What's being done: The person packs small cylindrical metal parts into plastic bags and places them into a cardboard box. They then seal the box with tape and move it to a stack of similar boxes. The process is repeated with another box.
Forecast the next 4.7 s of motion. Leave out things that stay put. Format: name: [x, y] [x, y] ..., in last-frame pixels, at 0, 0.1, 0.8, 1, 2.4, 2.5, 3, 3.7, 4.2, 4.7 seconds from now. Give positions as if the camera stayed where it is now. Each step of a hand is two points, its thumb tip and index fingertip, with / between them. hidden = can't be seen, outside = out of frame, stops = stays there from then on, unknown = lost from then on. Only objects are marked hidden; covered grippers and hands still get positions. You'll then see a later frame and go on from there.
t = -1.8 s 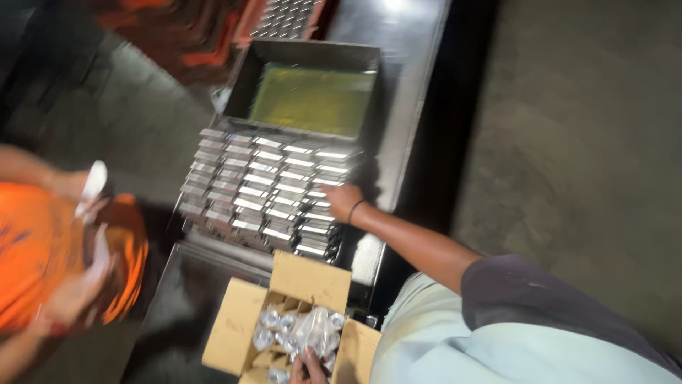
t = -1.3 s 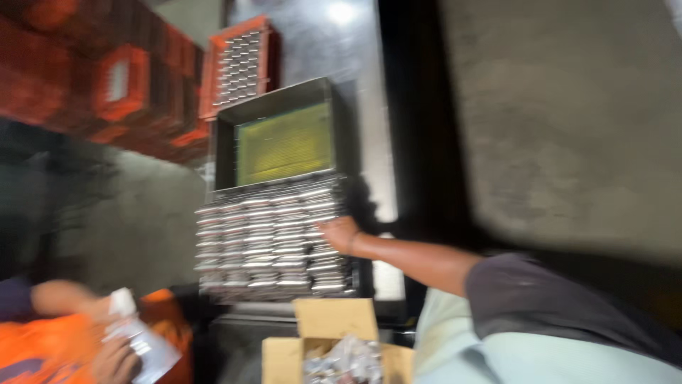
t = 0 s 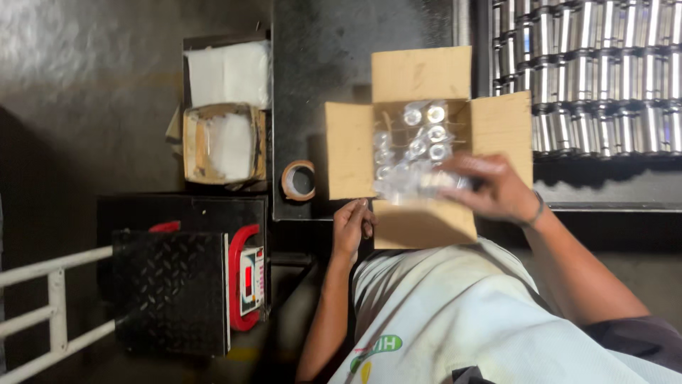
shiny metal cylinder: [439, 181] [423, 123] [439, 152] stops
clear plastic bag: [418, 182] [423, 121] [439, 153] stops
left hand: [364, 201]/[371, 216] [359, 202]/[367, 217] [332, 189]/[340, 196] [274, 164]/[276, 167] [257, 159]/[255, 158] [256, 158]/[252, 158] [258, 164]/[247, 157] [257, 160]/[257, 161] [265, 161]/[254, 163] [256, 162]/[257, 163]
right hand: [448, 192]/[442, 171] [424, 138]/[428, 118] [447, 167]/[448, 147] [466, 184]/[469, 170] [474, 194]/[480, 185] [474, 194]/[480, 184] stops

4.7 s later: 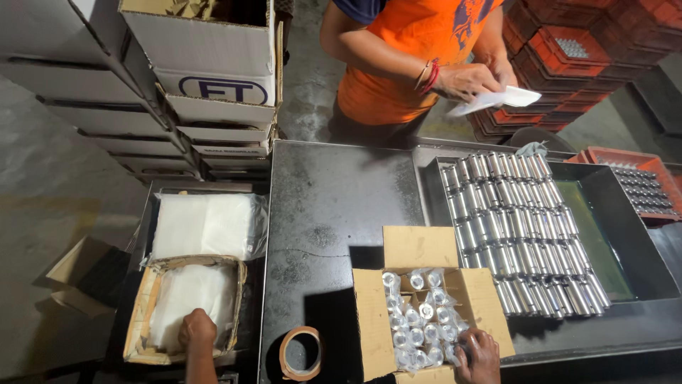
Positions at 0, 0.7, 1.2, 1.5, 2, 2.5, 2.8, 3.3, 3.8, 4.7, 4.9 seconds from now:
bunch of white plastic bags: [192, 302] [192, 302] [192, 302] [192, 302] [195, 298] [196, 290] [222, 287] [452, 362] [459, 355] [483, 382] [489, 382]
left hand: [208, 320]/[206, 321] [214, 313]/[203, 316] [215, 308]/[206, 310] [220, 298]/[208, 293] [203, 294]/[198, 295] [196, 289]/[188, 295] [231, 290]/[226, 289] outside [428, 355]/[409, 325] [434, 382]/[426, 345] [441, 379]/[429, 345]
right hand: [456, 348]/[459, 335] [466, 342]/[469, 334] [470, 344]/[475, 336] [466, 350]/[469, 339] [450, 353]/[456, 341] [441, 349]/[446, 338] [433, 341]/[436, 332] [455, 345]/[444, 333] [455, 343]/[443, 331] [483, 370]/[452, 338] [484, 373]/[456, 338]

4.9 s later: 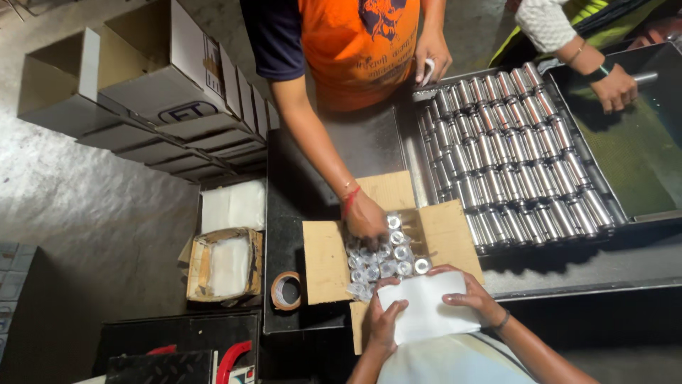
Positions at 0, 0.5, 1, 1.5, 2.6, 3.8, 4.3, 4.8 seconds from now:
bunch of white plastic bags: [428, 306] [427, 295] [389, 244] [400, 277] [375, 269] [392, 282] [412, 252] [388, 263]
clear plastic bag: hidden hidden hidden hidden hidden hidden [440, 284] [408, 272]
left hand: [404, 308]/[397, 282] [390, 286]/[401, 276] [378, 224]/[381, 214] [417, 268]/[420, 277] [354, 234]/[360, 241] [391, 271]/[395, 258] [425, 265]/[421, 260] [401, 265]/[393, 267]
right hand: [445, 302]/[429, 274] [445, 293]/[432, 281] [423, 277]/[411, 266] [405, 301]/[396, 292] [395, 286]/[394, 279] [409, 279]/[410, 266] [446, 272]/[451, 258] [482, 202]/[507, 193]

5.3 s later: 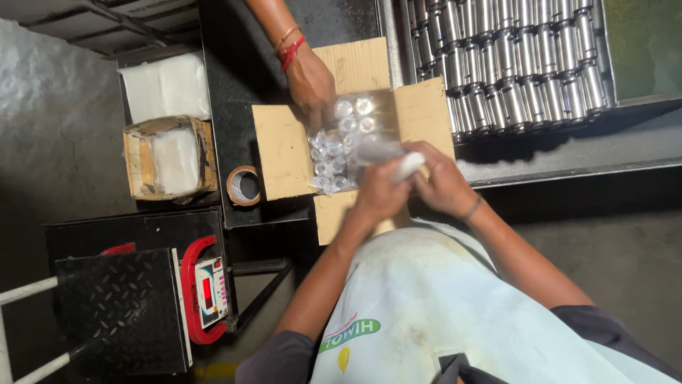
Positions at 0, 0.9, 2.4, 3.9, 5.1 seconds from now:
bunch of white plastic bags: [407, 167] [342, 196] [392, 166] [305, 205] [340, 162]
shiny metal cylinder: [382, 151] [379, 131] hidden hidden hidden
clear plastic bag: [373, 151] [375, 133] hidden hidden hidden
shiny metal cylinder: hidden hidden [407, 159] [353, 114] hidden
clear plastic bag: hidden hidden [391, 148] [349, 117] hidden
left hand: [398, 166]/[396, 154] [349, 175]/[349, 164] [397, 167]/[395, 151] [318, 179]/[317, 170] [356, 159]/[346, 165]
right hand: [411, 169]/[410, 146] [372, 152]/[374, 135] [430, 176]/[429, 166] [342, 132]/[350, 118] [504, 130]/[519, 130]

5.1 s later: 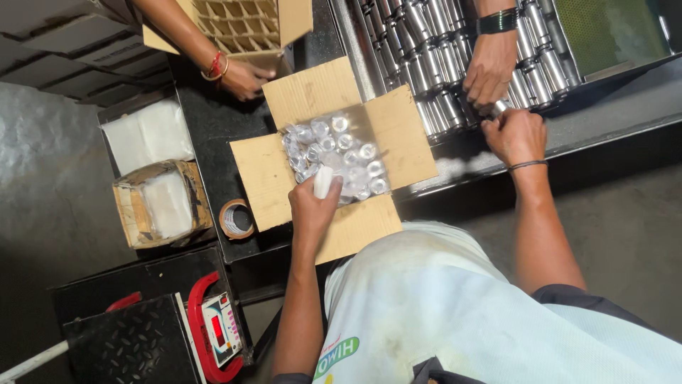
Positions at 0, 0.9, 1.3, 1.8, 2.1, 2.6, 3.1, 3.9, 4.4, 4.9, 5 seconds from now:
cardboard box with white outside: [335, 158] [335, 158] [335, 158] [335, 158] [335, 158] [335, 158] [335, 158] [335, 158] [338, 155] [337, 207] [336, 207]
bunch of white plastic bags: [324, 182] [387, 180] [335, 213] [339, 211] [352, 197] [337, 166] [330, 168] [308, 211] [319, 215] [275, 210] [272, 205]
shiny metal cylinder: [499, 110] [367, 167] [370, 134] [363, 121] [362, 137] [362, 137] [362, 137] [362, 137] [362, 137] hidden hidden
clear plastic bag: [350, 174] [355, 168] [364, 130] [361, 122] [362, 138] [362, 138] [362, 138] [362, 138] [362, 138] hidden hidden
shiny metal cylinder: hidden hidden hidden hidden hidden hidden [414, 94] [368, 114] [366, 169] stops
clear plastic bag: hidden hidden hidden hidden hidden [369, 163] [359, 150] [369, 115] [367, 169] stops
left hand: [339, 177]/[331, 185] [378, 177]/[377, 163] [333, 179]/[335, 180] [338, 190]/[342, 182] [337, 175]/[343, 163] [353, 168]/[347, 165] [345, 161]/[342, 163] [320, 206]/[317, 212] [327, 211]/[330, 209] [302, 217]/[258, 203] [303, 213]/[249, 196]
right hand: [480, 123]/[495, 121] [393, 176]/[389, 162] [375, 148]/[376, 126] [361, 139]/[357, 122] [359, 165]/[358, 164] [385, 158]/[382, 129] [428, 100]/[424, 116] [376, 104]/[380, 100] [416, 182]/[400, 186] [377, 201]/[395, 162] [363, 160]/[379, 118]

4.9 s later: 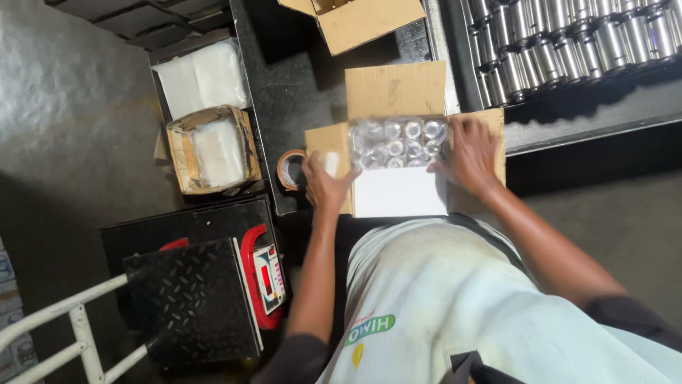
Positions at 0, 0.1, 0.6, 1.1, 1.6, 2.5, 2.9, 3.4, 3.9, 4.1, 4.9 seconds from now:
roll of brown tape: [292, 170] [292, 170] [292, 170] [292, 170] [295, 168] [405, 158] [398, 108] [376, 130] [370, 192] [409, 250] [318, 198]
bunch of white plastic bags: [330, 165] [327, 160] [332, 187] [347, 192] [368, 199] [369, 199] [380, 197] [394, 221] [391, 238] [390, 243] [347, 264]
left hand: [358, 175]/[312, 157] [359, 170]/[304, 149] [365, 160]/[357, 142] [372, 157]/[367, 137] [410, 177]/[408, 157] [423, 180]/[407, 160] [421, 174]/[386, 166] [420, 226]/[400, 213] [399, 213]/[387, 205] [404, 223]/[395, 214] [349, 229]/[346, 228]
right hand: [436, 165]/[461, 124] [429, 118]/[452, 73] [400, 217]/[398, 169] [423, 202]/[422, 128] [328, 172]/[316, 156] [404, 148]/[397, 138] [383, 102]/[383, 99] [354, 135]/[365, 121] [360, 201]/[362, 186] [388, 231]/[394, 230] [329, 232]/[317, 220]

